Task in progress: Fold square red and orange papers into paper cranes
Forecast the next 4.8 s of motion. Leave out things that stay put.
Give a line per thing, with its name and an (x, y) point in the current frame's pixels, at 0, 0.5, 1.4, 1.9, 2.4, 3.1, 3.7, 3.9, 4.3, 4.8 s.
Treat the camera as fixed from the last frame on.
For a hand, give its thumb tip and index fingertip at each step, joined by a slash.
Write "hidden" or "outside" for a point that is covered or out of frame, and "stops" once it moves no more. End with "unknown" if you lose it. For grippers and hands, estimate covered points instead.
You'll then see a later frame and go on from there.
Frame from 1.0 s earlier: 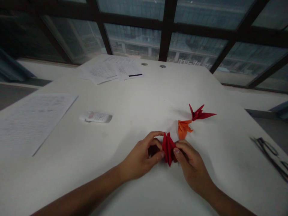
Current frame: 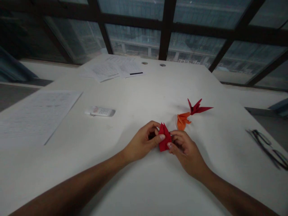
partly folded red origami paper: (165, 138) (164, 138) (163, 149) (171, 147) (171, 152) (168, 156) (173, 156) (172, 153) (166, 143) (164, 150)
left hand: (166, 136)/(162, 133) (165, 130)/(161, 138) (160, 126)/(159, 133) (165, 140)/(168, 124) (169, 145)/(170, 139) (161, 155)/(168, 145) (165, 156)/(169, 153) (164, 146)/(164, 145) (160, 128)/(157, 126) (164, 138)/(163, 127)
right hand: (169, 143)/(170, 135) (170, 144)/(172, 144) (167, 146)/(168, 140) (171, 146)/(171, 142) (170, 149)/(172, 148) (170, 144)/(171, 147) (170, 142)/(171, 145) (170, 142)/(172, 145) (170, 141)/(168, 140) (172, 146)/(171, 150)

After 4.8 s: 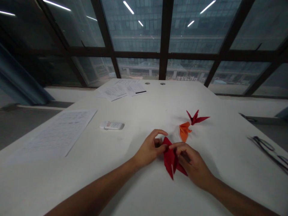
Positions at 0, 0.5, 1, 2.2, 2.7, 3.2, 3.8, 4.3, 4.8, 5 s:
partly folded red origami paper: (170, 158) (174, 154) (170, 142) (168, 149) (172, 150) (171, 150) (170, 157) (168, 153) stops
left hand: (169, 146)/(167, 136) (171, 148)/(166, 155) (164, 136)/(164, 146) (169, 147)/(160, 152) (169, 145)/(163, 153) (169, 145)/(170, 132) (170, 146)/(166, 149) (169, 142)/(165, 136) (173, 154)/(170, 149) (171, 150)/(161, 147)
right hand: (177, 153)/(177, 157) (176, 150)/(177, 145) (175, 151)/(175, 145) (174, 153)/(174, 150) (174, 153)/(177, 161) (175, 152)/(177, 137) (175, 153)/(175, 151) (176, 151)/(178, 148) (177, 149)/(178, 144) (177, 148)/(178, 145)

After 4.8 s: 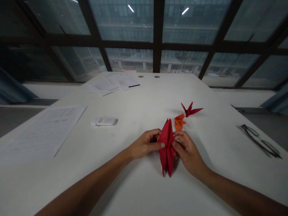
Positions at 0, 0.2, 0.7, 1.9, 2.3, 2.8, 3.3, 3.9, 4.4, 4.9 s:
partly folded red origami paper: (167, 146) (165, 146) (165, 147) (163, 148) (163, 150) (161, 150) (160, 147) (163, 147) (166, 149) (166, 145)
left hand: (168, 146)/(165, 141) (166, 143)/(156, 140) (165, 139)/(164, 132) (166, 137)/(162, 137) (163, 132)/(161, 139) (163, 131)/(160, 138) (161, 129)/(160, 133) (163, 134)/(161, 127) (165, 137)/(165, 127) (164, 143)/(164, 125)
right hand: (172, 140)/(173, 136) (172, 140)/(172, 137) (170, 141)/(171, 138) (169, 145)/(170, 132) (168, 146)/(170, 135) (169, 144)/(169, 144) (169, 144)/(170, 141) (171, 143)/(170, 142) (169, 146)/(165, 143) (170, 145)/(170, 133)

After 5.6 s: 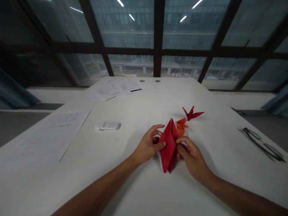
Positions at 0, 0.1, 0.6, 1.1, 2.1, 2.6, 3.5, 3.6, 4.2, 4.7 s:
partly folded red origami paper: (169, 146) (168, 145) (164, 148) (162, 148) (162, 154) (167, 153) (169, 146) (170, 146) (168, 141) (163, 142)
left hand: (169, 143)/(165, 128) (169, 142)/(164, 128) (169, 141)/(162, 143) (162, 131)/(159, 139) (166, 141)/(164, 142) (165, 137)/(163, 140) (165, 140)/(166, 137) (165, 138)/(166, 137) (172, 146)/(168, 133) (164, 134)/(158, 138)
right hand: (177, 144)/(176, 144) (177, 144)/(176, 143) (172, 151)/(173, 148) (174, 148)/(171, 141) (174, 149)/(175, 158) (176, 148)/(175, 147) (176, 144)/(173, 140) (176, 144)/(173, 139) (177, 145)/(178, 129) (176, 146)/(175, 140)

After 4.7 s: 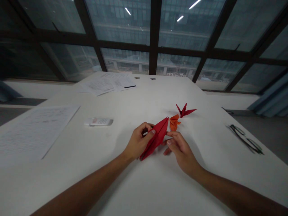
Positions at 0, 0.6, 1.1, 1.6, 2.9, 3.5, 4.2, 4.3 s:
partly folded red origami paper: (155, 138) (154, 139) (156, 140) (160, 143) stops
left hand: (156, 130)/(150, 134) (154, 131)/(153, 135) (159, 138)/(161, 138) (157, 136)/(158, 141) (158, 132)/(157, 139) (158, 130)/(157, 135) (160, 133)/(159, 140) (157, 129)/(156, 140)
right hand: (167, 141)/(167, 136) (165, 143)/(162, 148) (165, 144)/(166, 149) (166, 143)/(168, 144) (166, 143)/(168, 142) stops

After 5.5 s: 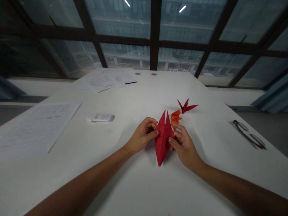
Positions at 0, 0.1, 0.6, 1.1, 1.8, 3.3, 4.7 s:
partly folded red origami paper: (163, 137) (163, 138) (161, 131) (163, 129) (167, 126) (165, 131) (166, 132)
left hand: (162, 131)/(158, 126) (162, 132)/(159, 123) (160, 128)/(157, 128) (159, 126)/(155, 120) (161, 134)/(159, 122) (160, 135)/(164, 130) (164, 136)/(160, 136)
right hand: (168, 137)/(171, 127) (168, 137)/(170, 127) (168, 136)/(168, 139) (170, 135)/(171, 141) (167, 139)/(169, 141) (170, 136)/(170, 133) (170, 137)/(170, 140)

